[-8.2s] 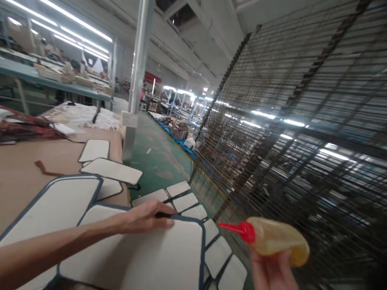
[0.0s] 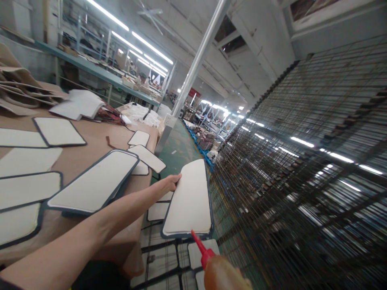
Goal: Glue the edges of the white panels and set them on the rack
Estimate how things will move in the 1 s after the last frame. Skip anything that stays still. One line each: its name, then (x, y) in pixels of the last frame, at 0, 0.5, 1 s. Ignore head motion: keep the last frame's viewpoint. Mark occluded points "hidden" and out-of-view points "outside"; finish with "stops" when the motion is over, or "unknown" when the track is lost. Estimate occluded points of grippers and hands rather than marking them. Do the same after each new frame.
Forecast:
white panel with dark edging: (189, 201) (197, 202) (205, 203)

